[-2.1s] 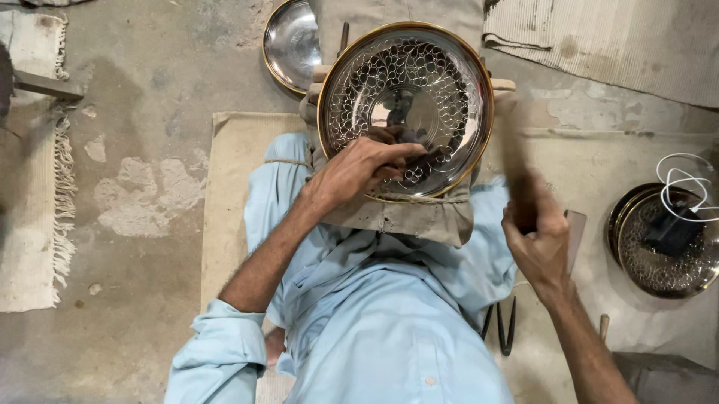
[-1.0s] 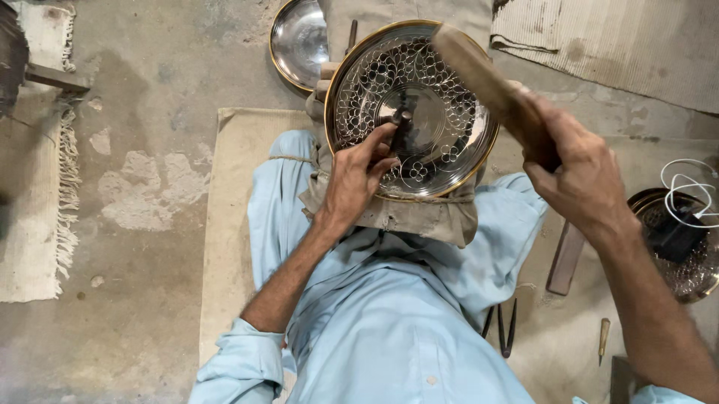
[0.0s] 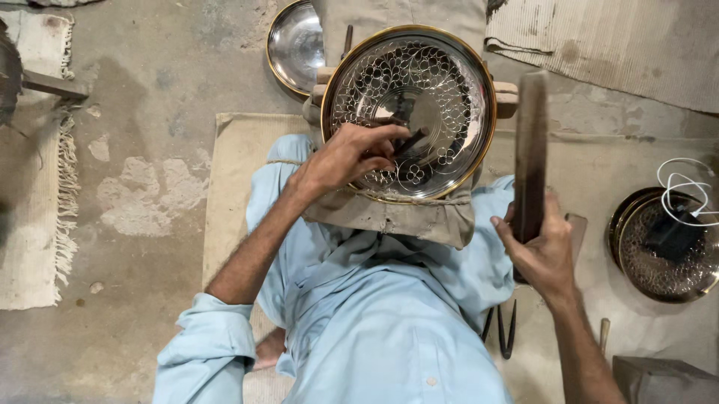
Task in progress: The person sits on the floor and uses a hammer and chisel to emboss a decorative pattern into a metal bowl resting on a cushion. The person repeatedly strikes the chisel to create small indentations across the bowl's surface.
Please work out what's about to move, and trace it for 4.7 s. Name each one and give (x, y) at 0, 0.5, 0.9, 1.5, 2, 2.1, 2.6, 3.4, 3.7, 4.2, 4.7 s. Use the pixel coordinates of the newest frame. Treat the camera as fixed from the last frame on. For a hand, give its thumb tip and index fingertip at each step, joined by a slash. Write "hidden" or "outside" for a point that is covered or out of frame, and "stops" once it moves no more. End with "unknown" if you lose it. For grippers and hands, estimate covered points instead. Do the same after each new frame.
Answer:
wooden mallet stick: (530, 174) (489, 204) (520, 218) (486, 191) (492, 210) (495, 221) (483, 243) (471, 224) (483, 232) (478, 229) (498, 152)
small dark metal chisel: (407, 145) (405, 159) (407, 160) (410, 146) (413, 154) (410, 157) (412, 175) (412, 163) (413, 168) (406, 137) (394, 127)
left hand: (392, 165)/(414, 133) (393, 170)/(424, 152) (392, 166)/(422, 149) (393, 167)/(411, 131) (392, 165)/(422, 144) (390, 168)/(420, 148) (387, 169)/(420, 165) (391, 171)/(422, 152) (389, 173)/(420, 156) (392, 152)/(417, 124) (381, 152)/(389, 114)
right hand: (499, 218)/(521, 190) (481, 246)/(501, 224) (476, 251)/(497, 228) (481, 240)/(506, 200) (472, 250)/(495, 227) (467, 257)/(490, 232) (452, 273)/(478, 251) (459, 267)/(481, 243) (456, 266)/(480, 246) (459, 271)/(481, 245) (506, 201)/(529, 154)

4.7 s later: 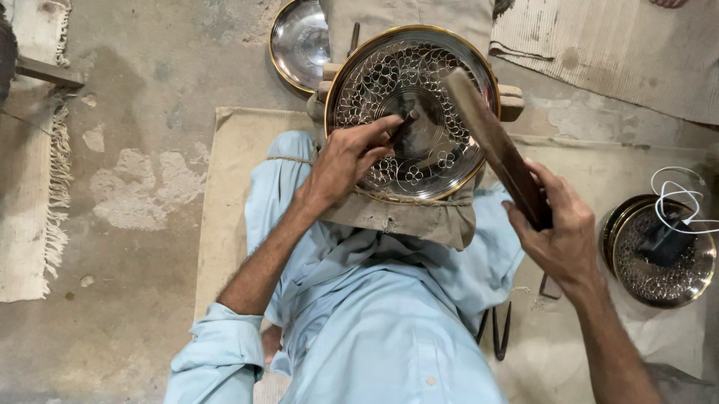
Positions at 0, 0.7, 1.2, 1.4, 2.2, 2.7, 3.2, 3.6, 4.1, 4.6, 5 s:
wooden mallet stick: (503, 157) (504, 116) (503, 103) (493, 94) (519, 109) (528, 105) (524, 116) (434, 184) (463, 170) (507, 116) (479, 146)
small dark metal chisel: (401, 128) (378, 123) (370, 128) (364, 127) (379, 125) (382, 129) (375, 130) (368, 190) (359, 164) (321, 148) (315, 145)
left hand: (387, 153)/(397, 115) (384, 145)/(376, 112) (383, 146)/(368, 116) (381, 144)/(364, 117) (384, 146)/(375, 116) (385, 147)/(379, 114) (381, 146)/(374, 115) (367, 222)/(368, 185) (366, 196)/(354, 153) (341, 173)/(323, 140) (335, 173)/(319, 137)
right hand: (509, 205)/(534, 160) (518, 133)/(504, 77) (510, 118)/(483, 62) (506, 113)/(478, 67) (525, 115)/(484, 83) (529, 110)/(492, 79) (530, 127)/(493, 90) (456, 231)/(452, 196) (473, 222)/(465, 181) (476, 154)/(502, 134) (479, 196)/(486, 155)

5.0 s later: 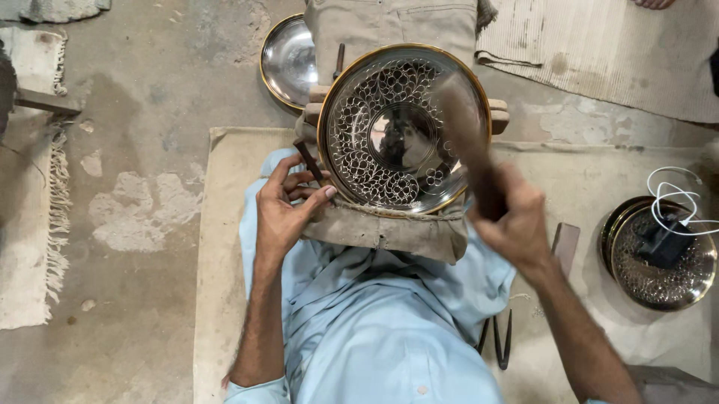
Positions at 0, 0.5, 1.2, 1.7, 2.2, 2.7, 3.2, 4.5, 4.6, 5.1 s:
wooden mallet stick: (472, 157) (387, 252) (556, 235) (532, 236) (532, 245) (548, 228) (535, 184) (539, 143) (550, 173) (572, 181)
small dark metal chisel: (310, 163) (303, 146) (463, 182) (465, 204) (464, 206) (461, 191) (413, 158) (435, 167) (443, 168) (450, 173)
left hand: (331, 190)/(313, 155) (326, 174)/(307, 142) (443, 204)/(471, 170) (441, 212)/(478, 196) (437, 211)/(472, 197) (428, 202)/(462, 179) (423, 186)/(410, 147) (426, 192)/(433, 155) (427, 194)/(440, 160) (433, 199)/(453, 160)
right hand: (474, 206)/(479, 166) (424, 283)/(407, 243) (515, 266)/(548, 233) (533, 273)/(562, 239) (533, 267)/(563, 239) (546, 258)/(576, 220) (543, 223)/(553, 173) (568, 186)/(558, 132) (568, 200)/(565, 142) (562, 228)/(581, 174)

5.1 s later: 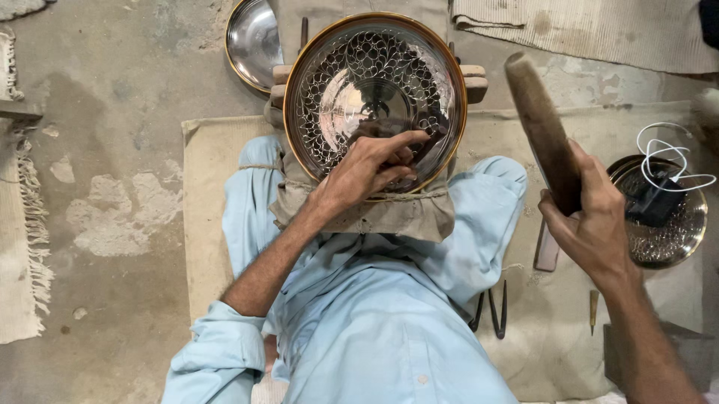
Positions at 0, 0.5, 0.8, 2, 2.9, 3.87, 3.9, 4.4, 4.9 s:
wooden mallet stick: (550, 146) (558, 178) (509, 211) (550, 201) (519, 175) (523, 91) (520, 85) (525, 110) (528, 134)
small dark metal chisel: (426, 148) (436, 166) (436, 179) (438, 171) (423, 156) (367, 139) (374, 136) (388, 136) (391, 142)
left hand: (411, 176)/(428, 134) (411, 182)/(442, 151) (415, 188)/(445, 165) (409, 185)/(439, 159) (400, 180)/(422, 143) (392, 165)/(370, 131) (392, 165)/(370, 132) (395, 168)/(383, 129) (393, 166)/(389, 130)
right hand: (544, 196)/(559, 137) (540, 215)/(559, 168) (531, 233)/(553, 197) (518, 227)/(551, 195) (526, 202)/(541, 158) (529, 103)/(488, 65) (529, 100)/(484, 65) (537, 131)/(502, 83) (541, 160)/(511, 112)

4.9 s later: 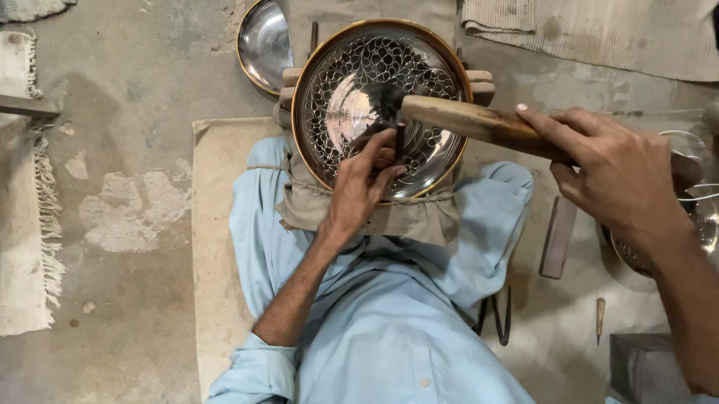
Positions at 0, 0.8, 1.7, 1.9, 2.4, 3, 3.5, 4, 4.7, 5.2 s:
wooden mallet stick: (541, 137) (524, 107) (572, 154) (535, 185) (520, 194) (551, 219) (556, 202) (541, 168) (518, 161) (515, 164)
small dark metal chisel: (400, 143) (394, 137) (436, 161) (444, 169) (439, 168) (448, 187) (443, 173) (426, 160) (408, 146) (420, 149)
left hand: (402, 167)/(398, 131) (402, 164)/(390, 125) (418, 183)/(442, 147) (418, 186)/(448, 158) (419, 183)/(449, 153) (418, 181)/(455, 175) (416, 181)/(450, 161) (408, 180)/(427, 143) (408, 176)/(418, 139) (404, 171)/(419, 136)
right hand: (554, 163)/(524, 114) (535, 130)/(501, 69) (540, 197)/(565, 152) (536, 205)/(561, 169) (533, 230)/(548, 187) (528, 224)/(555, 200) (528, 219)/(562, 187) (524, 200)/(547, 154) (534, 179)/(528, 130) (530, 191)/(529, 139)

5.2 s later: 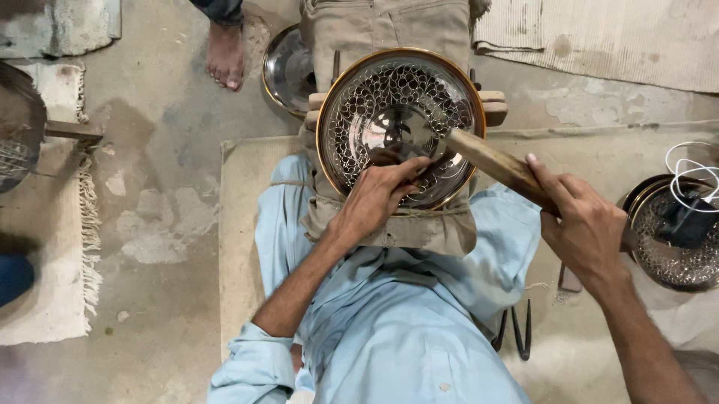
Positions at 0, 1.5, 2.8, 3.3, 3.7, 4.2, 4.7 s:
wooden mallet stick: (526, 182) (516, 135) (517, 203) (502, 224) (543, 219) (559, 176) (555, 162)
small dark metal chisel: (430, 167) (412, 154) (451, 188) (450, 201) (450, 190) (434, 173) (425, 171)
left hand: (415, 189)/(429, 155) (414, 179)/(409, 144) (426, 198)/(455, 176) (423, 189)/(459, 189) (416, 192)/(450, 175) (419, 191)/(437, 160) (411, 188)/(425, 156)
right hand: (542, 208)/(538, 158) (534, 154)/(513, 104) (519, 237)/(540, 206) (507, 247)/(521, 231) (510, 238)/(522, 228) (525, 216)/(546, 188) (532, 212)/(545, 174)

